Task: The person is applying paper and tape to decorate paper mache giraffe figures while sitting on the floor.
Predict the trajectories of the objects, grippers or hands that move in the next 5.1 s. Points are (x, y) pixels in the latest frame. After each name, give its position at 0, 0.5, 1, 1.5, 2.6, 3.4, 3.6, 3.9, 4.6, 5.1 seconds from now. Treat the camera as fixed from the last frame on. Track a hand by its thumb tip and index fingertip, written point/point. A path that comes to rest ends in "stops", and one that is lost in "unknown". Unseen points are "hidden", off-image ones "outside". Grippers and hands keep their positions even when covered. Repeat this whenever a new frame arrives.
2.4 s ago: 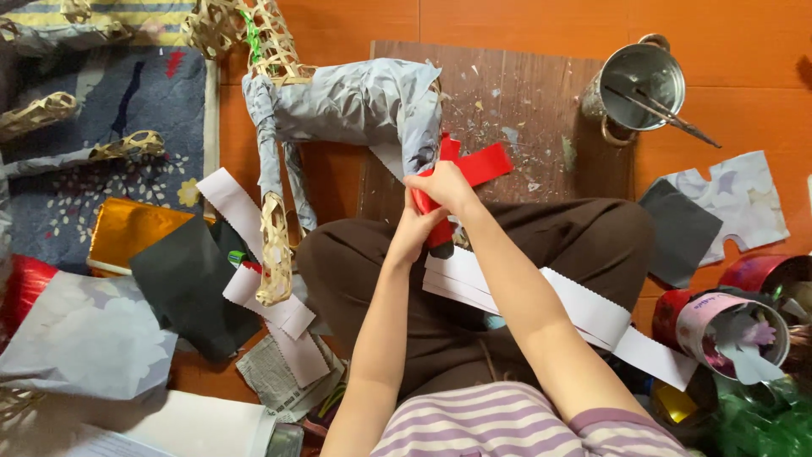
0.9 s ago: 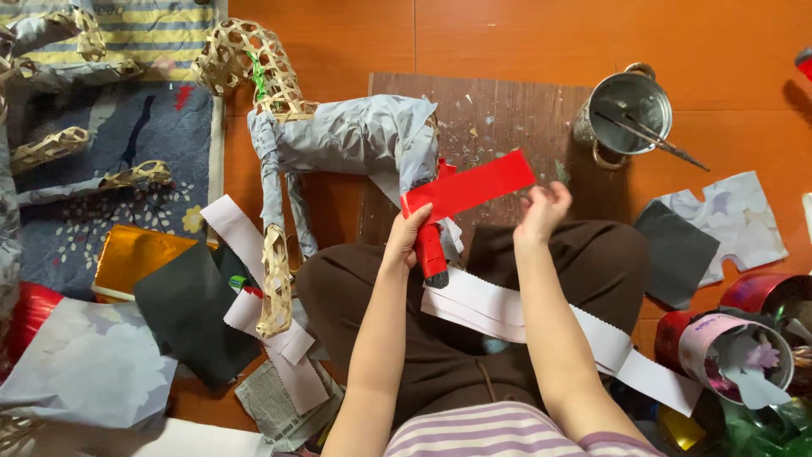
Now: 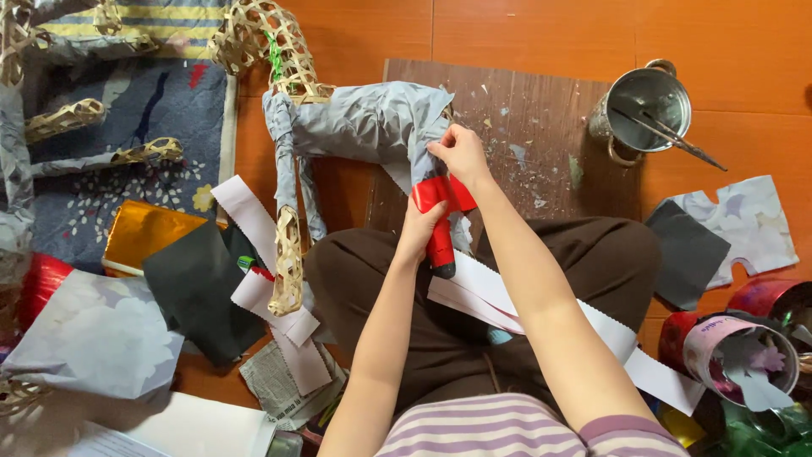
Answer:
bamboo and paper animal figure with a red leg: (362, 124) (356, 128) (369, 120) (360, 126) (375, 133) stops
long red paper strip: (441, 194) (441, 187) (440, 182) (437, 187) (451, 198) (457, 205) stops
red paper piece with white back: hidden hidden hidden hidden (408, 190) (411, 188) (398, 171) (425, 152) (432, 150) (435, 142)
pair of glue chopsticks: (672, 137) (672, 137) (672, 137) (672, 137) (672, 137) (672, 137) (672, 137) (672, 137) (689, 121) (692, 108)
left hand: (444, 202)/(431, 186) (449, 191)/(414, 165) (456, 191)/(416, 161) (459, 193)/(421, 161) (462, 194)/(427, 174) (444, 193)/(430, 166) (429, 186)/(409, 159) (428, 180)/(403, 145) (434, 176)/(430, 157) (437, 172)/(435, 156)
right hand: (429, 147)/(444, 149) (449, 192)/(453, 175) (459, 136)/(464, 161) (463, 172)/(477, 149) (474, 152)/(447, 166) (476, 160)/(449, 169) (475, 162)/(444, 178) (516, 158)/(506, 154) (647, 154)/(671, 140) (658, 138)/(674, 125)

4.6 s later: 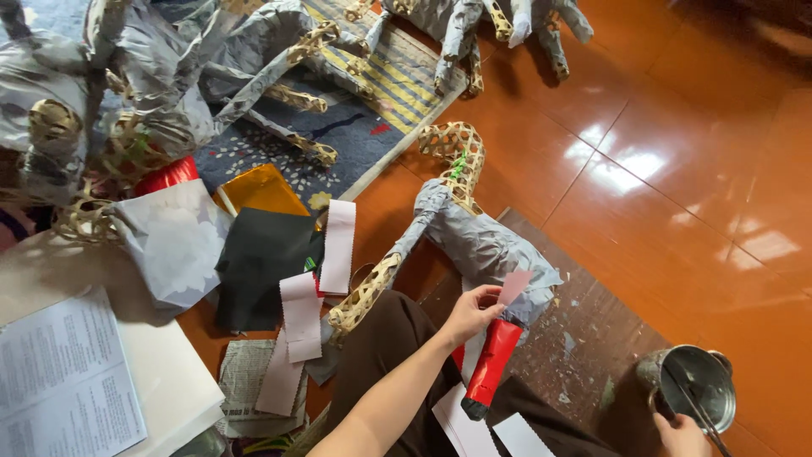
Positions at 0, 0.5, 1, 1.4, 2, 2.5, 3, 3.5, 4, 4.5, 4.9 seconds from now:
red paper piece with white back: (513, 288) (518, 284) (515, 287) (513, 292) (524, 288) (532, 286) (524, 292) (508, 298) stops
pair of glue chopsticks: (697, 406) (703, 398) (692, 397) (672, 392) (681, 409) (676, 404) (658, 389) (538, 334) (536, 343) (548, 325) (550, 316)
left hand: (504, 306)/(508, 292) (507, 305)/(512, 294) (505, 305)/(509, 293) (513, 306)/(517, 288) (522, 298)/(529, 292) (525, 296)/(531, 283) (520, 297)/(532, 290) (502, 306)/(512, 285) (499, 315)/(511, 287) stops
right hand: (651, 412)/(672, 415) (664, 405)/(679, 404) (689, 418)/(696, 417) (673, 414)/(663, 416) (675, 430)/(664, 426) (675, 424)/(663, 417) (650, 425)/(643, 413) (546, 397)/(550, 364) (553, 408)/(556, 373) (556, 393)/(562, 362) (550, 378)/(558, 351)

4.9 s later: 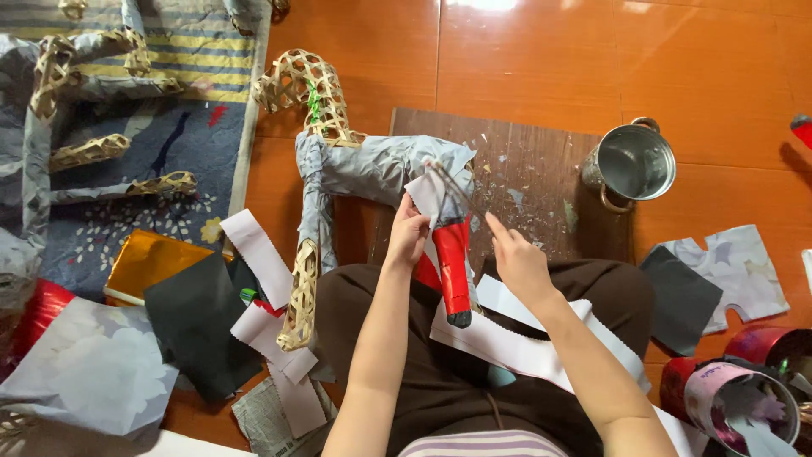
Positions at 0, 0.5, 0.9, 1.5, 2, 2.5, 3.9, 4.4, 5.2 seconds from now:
red paper piece with white back: (425, 194) (429, 189) (433, 200) (428, 204) (436, 201) (438, 199) (447, 189) stops
pair of glue chopsticks: (462, 193) (456, 223) (606, 170) (618, 197) stops
left hand: (430, 218)/(423, 181) (431, 221)/(426, 182) (434, 217)/(432, 190) (425, 199)/(446, 190) (406, 199)/(442, 194) (418, 198)/(440, 186) (421, 216)/(448, 227) stops
right hand: (494, 245)/(487, 219) (499, 270)/(485, 245) (604, 220)/(612, 201) (530, 200)/(538, 183) (433, 197)/(449, 193) (460, 186)/(462, 188) (466, 184)/(461, 194) (466, 187)/(464, 195) (462, 194)/(463, 191)

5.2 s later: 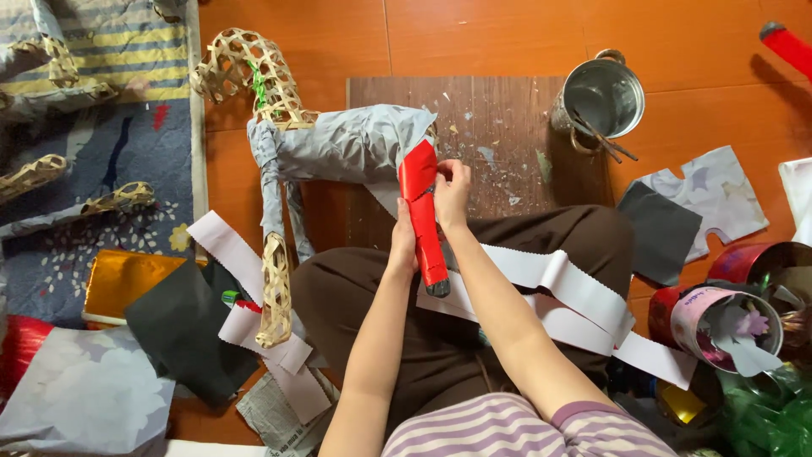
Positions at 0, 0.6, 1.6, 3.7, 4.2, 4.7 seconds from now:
bamboo and paper animal figure with a red leg: (343, 146) (339, 145) (333, 158) (405, 138) (408, 133) (408, 119)
long red paper strip: (422, 211) (422, 209) (494, 177) stops
red paper piece with white back: (419, 170) (417, 169) (489, 135) stops
dark paper sheet: (658, 231) (658, 231) (658, 231) (658, 231) (658, 231) (660, 258)
left hand: (397, 201)/(428, 206) (397, 199)/(430, 213) (343, 252)/(332, 235) (321, 281)/(334, 269) (329, 275)/(340, 263) (336, 273)/(346, 261)
right hand: (439, 171)/(440, 167) (440, 160)/(433, 168) (454, 198)/(452, 189) unknown

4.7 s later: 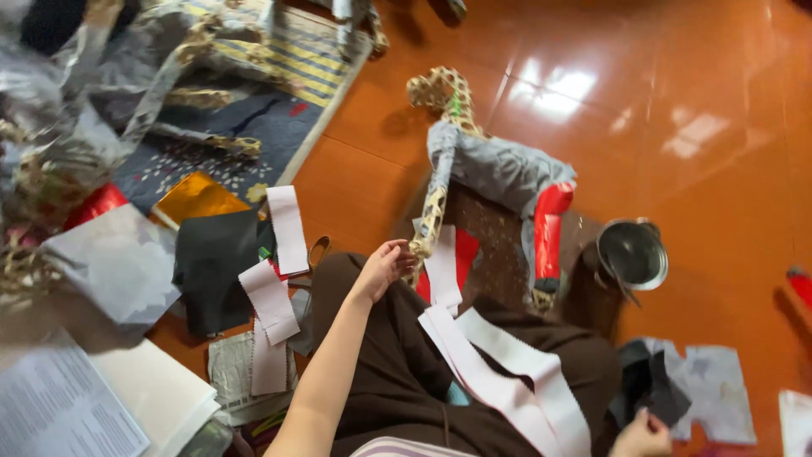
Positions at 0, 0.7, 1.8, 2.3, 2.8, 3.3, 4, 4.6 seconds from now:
bamboo and paper animal figure with a red leg: (497, 171) (491, 162) (491, 162) (491, 162) (491, 162) (496, 194) stops
black paper square: (218, 264) (218, 264) (218, 264) (203, 254) (188, 247) (379, 365) (419, 334) (433, 299)
dark paper sheet: (650, 387) (652, 384) (631, 374) (633, 382) (636, 390) (637, 397) stops
left hand: (398, 246)/(407, 243) (404, 258)/(412, 257) (248, 259)/(250, 262) (198, 270)/(182, 249) (186, 263)/(177, 257) (354, 332)/(364, 309) (386, 327)/(386, 312) (404, 277)/(415, 280)
right hand: (650, 412)/(652, 418) (694, 420)/(680, 417) (625, 340)/(632, 345) (612, 331)/(617, 332) (544, 296)/(544, 294) (431, 261)/(438, 245) (459, 324)/(452, 317) (474, 303)/(480, 287)

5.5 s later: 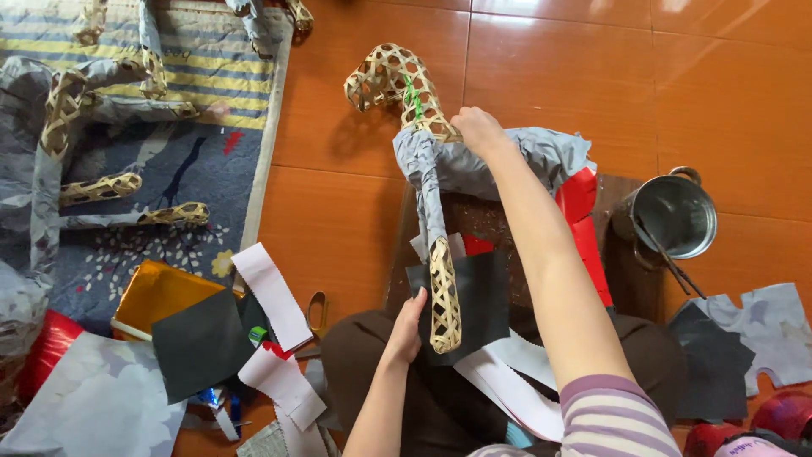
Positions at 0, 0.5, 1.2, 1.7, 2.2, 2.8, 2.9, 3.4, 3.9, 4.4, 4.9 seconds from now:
bamboo and paper animal figure with a red leg: (488, 165) (484, 167) (489, 175) (509, 175) (509, 175) (509, 175) (509, 175) (509, 175) (509, 175) (493, 178) (497, 166)
black paper square: (463, 305) (473, 308) (470, 313) (459, 316) (464, 337) (454, 325) (451, 320) (515, 371) (483, 389) (474, 387) (469, 366)
left hand: (423, 291)/(440, 293) (435, 296)/(445, 293) (430, 291)/(444, 295) (423, 300)/(434, 294) (422, 336)/(438, 329) (423, 332)/(442, 321) (447, 334)/(439, 316) (485, 403)/(479, 380) (453, 370)/(446, 352) (455, 358)/(455, 342) (436, 347)/(437, 332)
right hand: (463, 129)/(456, 129) (464, 122)/(465, 122) (473, 141)/(472, 140) (494, 309)/(485, 296) (499, 318)/(495, 302) (481, 332)/(477, 322) (477, 311)/(475, 308) (506, 347)/(504, 349) (474, 292)/(458, 278) (435, 293)/(457, 259) (479, 323)/(468, 320)

